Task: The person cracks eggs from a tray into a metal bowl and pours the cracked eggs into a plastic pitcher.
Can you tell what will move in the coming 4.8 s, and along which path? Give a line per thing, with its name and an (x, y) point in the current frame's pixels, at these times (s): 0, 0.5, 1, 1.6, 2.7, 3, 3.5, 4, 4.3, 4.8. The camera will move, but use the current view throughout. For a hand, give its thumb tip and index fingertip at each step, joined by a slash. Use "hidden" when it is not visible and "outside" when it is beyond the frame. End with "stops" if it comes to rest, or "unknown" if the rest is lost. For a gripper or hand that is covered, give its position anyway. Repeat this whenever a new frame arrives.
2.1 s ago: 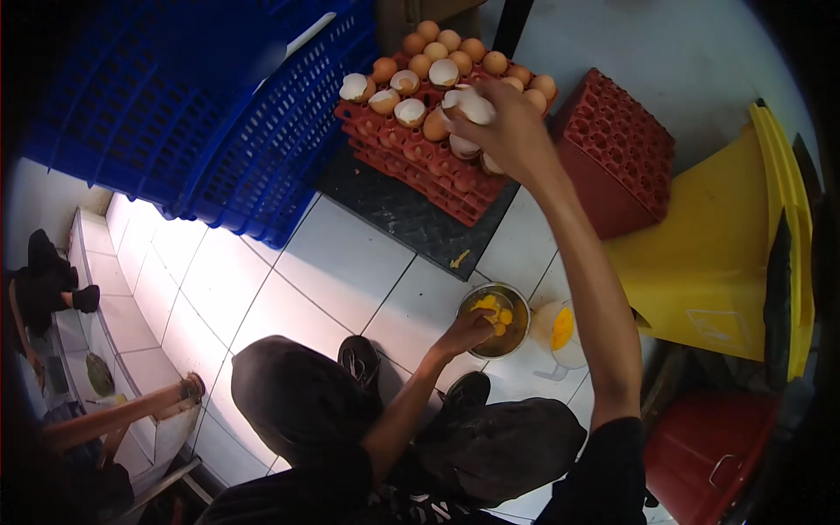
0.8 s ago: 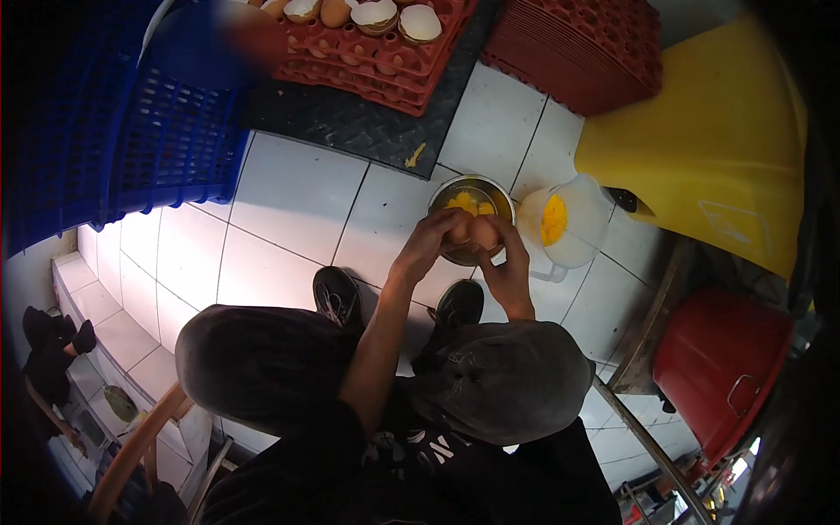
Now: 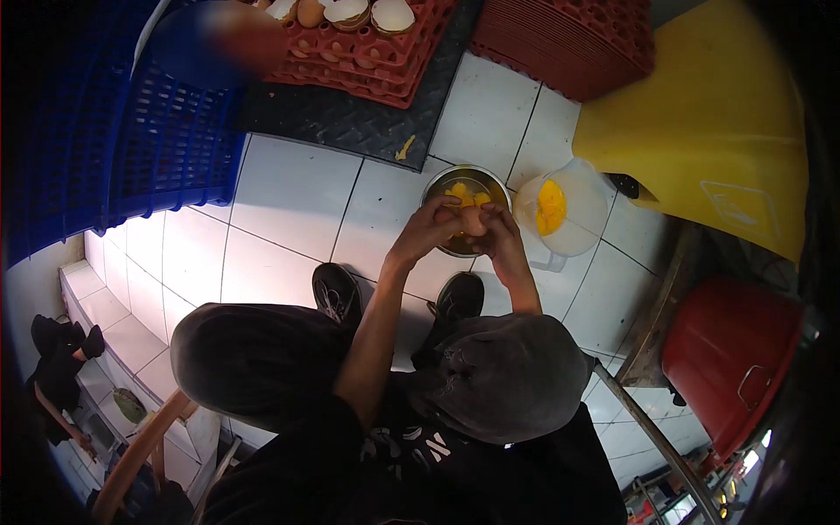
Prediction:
brown egg: (449, 219) (441, 216) (439, 215) (436, 215) (433, 212) (442, 221) (443, 218) (450, 217) (451, 221) (444, 224)
brown egg: (474, 220) (467, 217) (465, 214) (464, 210) (489, 139) outside outside stops
brown egg: outside outside outside outside outside outside outside (478, 185) (489, 218) (481, 215)
left hand: (459, 221)/(457, 208) (464, 228)/(455, 210) (463, 226)/(452, 205) (450, 222)/(445, 193) (447, 202)/(448, 188) (453, 217)/(451, 200) (450, 220)/(441, 196) (442, 205)/(454, 202) (446, 212)/(455, 207) (440, 214)/(446, 202)
right hand: (487, 216)/(480, 206) (472, 232)/(476, 210) (474, 230)/(477, 205) (483, 234)/(490, 211) (472, 161)/(484, 112) outside outside (473, 194)/(492, 160) (471, 231)/(498, 207) (487, 214)/(491, 201)

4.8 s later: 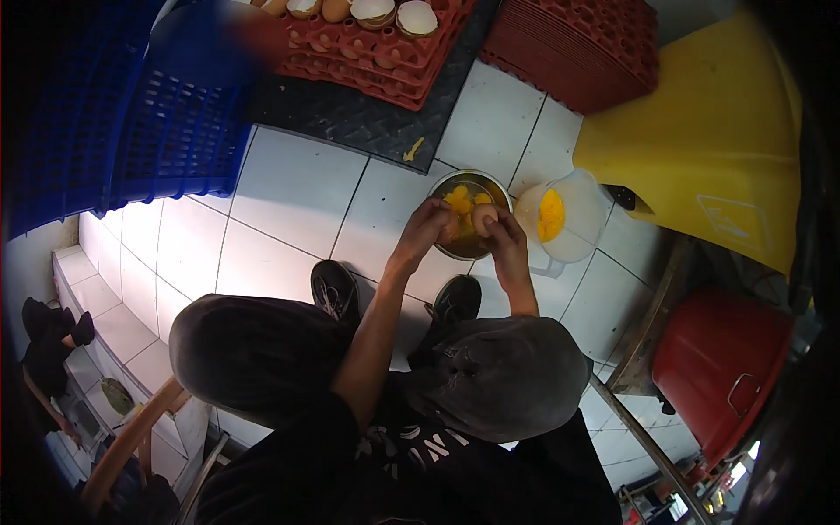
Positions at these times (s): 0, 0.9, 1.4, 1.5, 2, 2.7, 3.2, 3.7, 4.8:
brown egg: (486, 219) (468, 222) (467, 223) (468, 223) (467, 216) (497, 188) (373, 3) stops
brown egg: outside outside outside outside outside outside outside outside (494, 215)
left hand: (445, 216)/(450, 205) (466, 236)/(460, 213) (457, 239)/(455, 212) (455, 238)/(455, 211) (452, 226)/(450, 197) (454, 210)/(451, 197) (457, 224)/(454, 203) (454, 222)/(450, 202) (450, 211)/(454, 203)
right hand: (491, 218)/(495, 206) (472, 235)/(478, 212) (478, 238)/(479, 215) (481, 239)/(481, 217) (483, 237)/(491, 216) (474, 204)/(495, 164) outside outside (502, 217)/(501, 204)

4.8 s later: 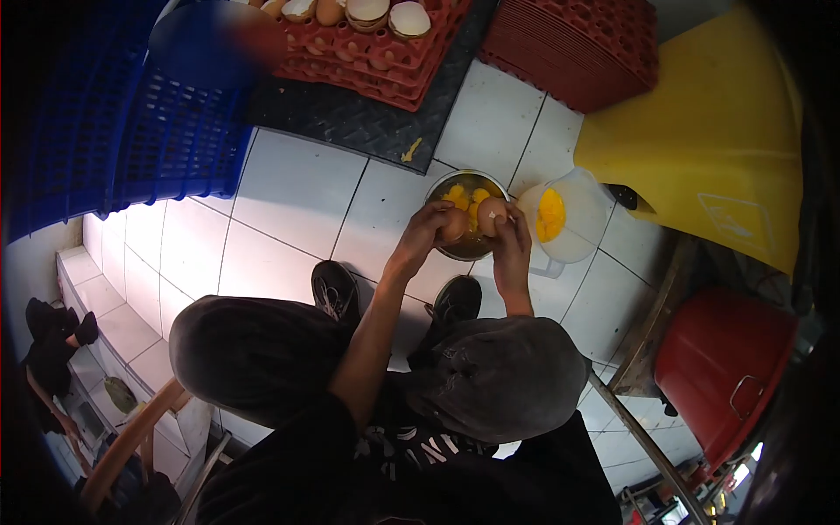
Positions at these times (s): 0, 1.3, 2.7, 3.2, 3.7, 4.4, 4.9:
brown egg: (492, 215) (463, 220) outside outside stops
brown egg: hidden hidden hidden outside (507, 141) (491, 223) (468, 224)
left hand: (448, 212)/(452, 204) (450, 235)/(445, 206) (454, 226)/(452, 203) (449, 227)/(444, 201) (438, 206)/(447, 201) (448, 214)/(455, 206) (465, 234)/(459, 216)
right hand: (500, 217)/(499, 204) (482, 237)/(486, 214) outside outside (505, 142)/(510, 112) (487, 234)/(501, 209) (474, 234)/(479, 214)

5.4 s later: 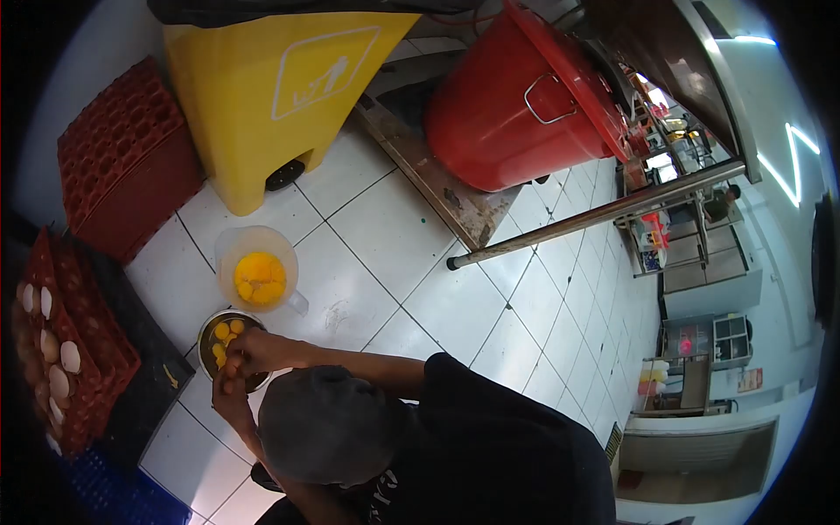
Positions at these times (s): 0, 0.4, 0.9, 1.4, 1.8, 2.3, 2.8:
brown egg: (234, 365) (242, 359) (244, 355) (88, 312) (43, 342) (43, 342) hidden
left hand: (237, 374)/(227, 368) (241, 376)/(221, 369) (235, 372)/(227, 362) (220, 374)/(211, 364) (231, 371)/(218, 361) (229, 373)/(221, 367) (208, 379)/(211, 362)
right hand: (245, 373)/(233, 361) (248, 350)/(235, 342) (243, 374)/(223, 350) (84, 367)/(62, 331) unknown

